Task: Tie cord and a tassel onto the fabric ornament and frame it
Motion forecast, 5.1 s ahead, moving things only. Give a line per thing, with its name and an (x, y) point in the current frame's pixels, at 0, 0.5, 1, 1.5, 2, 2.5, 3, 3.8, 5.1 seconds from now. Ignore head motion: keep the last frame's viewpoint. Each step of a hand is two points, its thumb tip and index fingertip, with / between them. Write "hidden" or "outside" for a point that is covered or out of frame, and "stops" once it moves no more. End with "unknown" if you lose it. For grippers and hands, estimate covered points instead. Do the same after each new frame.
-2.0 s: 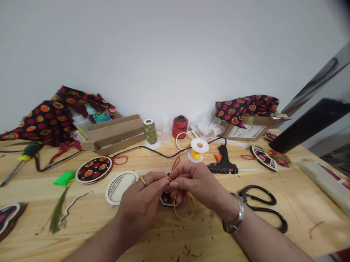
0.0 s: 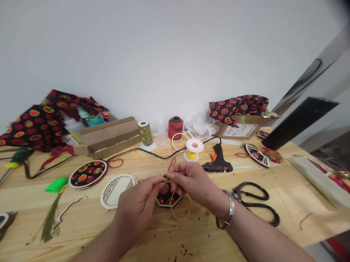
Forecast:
left hand: (159, 184)/(166, 182) (159, 183)/(163, 170) (162, 183)/(170, 179) (162, 184)/(169, 184) (164, 183)/(166, 197) (165, 182)/(164, 200) (167, 185)/(168, 201) (168, 185)/(170, 199) (166, 184)/(170, 198)

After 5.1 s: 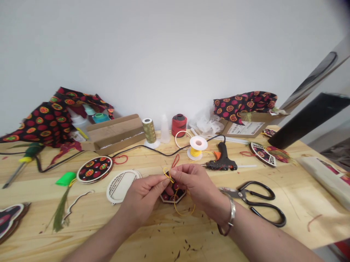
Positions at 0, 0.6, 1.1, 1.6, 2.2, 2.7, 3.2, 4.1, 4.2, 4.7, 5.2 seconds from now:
left hand: (170, 181)/(173, 194) (169, 180)/(172, 193) (170, 181)/(174, 194) (169, 178)/(170, 192) (168, 178)/(171, 193) (171, 185)/(173, 201) (169, 181)/(173, 194) (169, 180)/(172, 193) (168, 179)/(171, 192) (168, 178)/(170, 194) (167, 178)/(172, 189)
right hand: (168, 169)/(170, 182) (170, 169)/(173, 178) (169, 169)/(172, 181) (169, 171)/(170, 184) (172, 164)/(172, 179) (168, 174)/(168, 173) (169, 172)/(173, 179) (169, 172)/(173, 180) (169, 172)/(174, 180) (168, 174)/(174, 181) (169, 176)/(169, 172)

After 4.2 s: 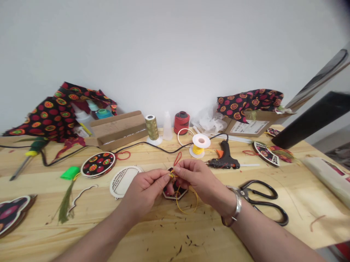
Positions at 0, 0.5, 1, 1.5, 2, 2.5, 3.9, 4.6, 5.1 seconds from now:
black-handled scissors: (253, 199) (253, 199) (253, 199) (253, 199) (253, 199) (253, 199) (253, 199) (253, 199) (255, 187)
left hand: (171, 175)/(174, 188) (170, 175)/(173, 191) (170, 175)/(175, 185) (169, 173)/(172, 185) (168, 176)/(171, 187) (169, 179)/(173, 190) (170, 172)/(172, 181) (169, 170)/(172, 176) (168, 170)/(170, 177)
right hand: (172, 168)/(177, 176) (171, 170)/(177, 178) (172, 172)/(172, 169) (171, 175)/(173, 167) (167, 178)/(168, 173) (170, 179)/(169, 182) (171, 170)/(176, 173) (218, 180)/(215, 184) (259, 195)/(248, 186)

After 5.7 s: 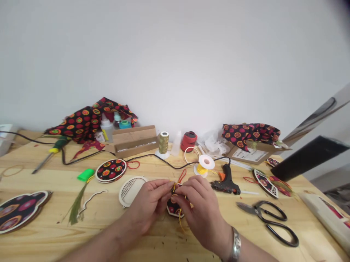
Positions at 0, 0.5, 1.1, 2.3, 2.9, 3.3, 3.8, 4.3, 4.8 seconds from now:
yellow cord: (180, 211) (180, 209) (183, 205) (182, 207) (182, 210) (183, 207) stops
left hand: (177, 182)/(176, 191) (179, 185)/(176, 197) (180, 185)/(180, 196) (181, 192)/(184, 198) (180, 198)/(186, 203) (182, 192)/(187, 189) (180, 184)/(180, 189) (179, 186)/(178, 193) (182, 187)/(181, 195)
right hand: (177, 195)/(174, 197) (182, 191)/(176, 195) (180, 187)/(181, 188) (181, 188)/(180, 191) (183, 192)/(180, 198) (183, 185)/(183, 192) (184, 182)/(181, 186) (182, 189)/(178, 188) (183, 187)/(183, 189)

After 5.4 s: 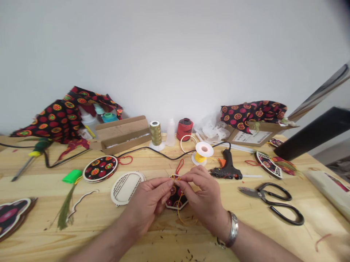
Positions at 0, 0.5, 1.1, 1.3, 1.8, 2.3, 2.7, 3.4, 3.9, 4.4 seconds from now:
left hand: (176, 179)/(176, 189) (177, 182)/(180, 189) (177, 185)/(183, 184) (177, 186)/(183, 183) (178, 185)/(183, 185) (177, 186)/(182, 180) (176, 186)/(182, 179) (177, 186)/(183, 183) (173, 178)/(172, 186) (175, 181)/(175, 188)

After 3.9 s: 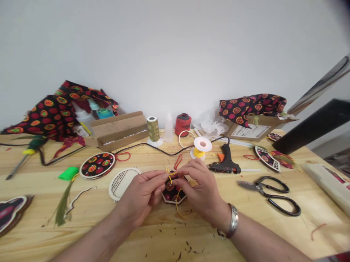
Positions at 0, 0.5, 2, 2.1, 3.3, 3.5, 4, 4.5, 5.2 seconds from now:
left hand: (170, 173)/(169, 181) (173, 176)/(173, 182) (170, 174)/(170, 180) (171, 175)/(173, 180) (175, 178)/(180, 179) (176, 179)/(182, 178) (176, 181)/(181, 176) (175, 184)/(182, 178) (174, 184)/(183, 179)
right hand: (176, 177)/(174, 178) (177, 179)/(170, 180) (174, 179)/(173, 176) (173, 178)/(173, 177) (178, 176)/(175, 180) (179, 177)/(174, 180) (180, 178)/(176, 183) stops

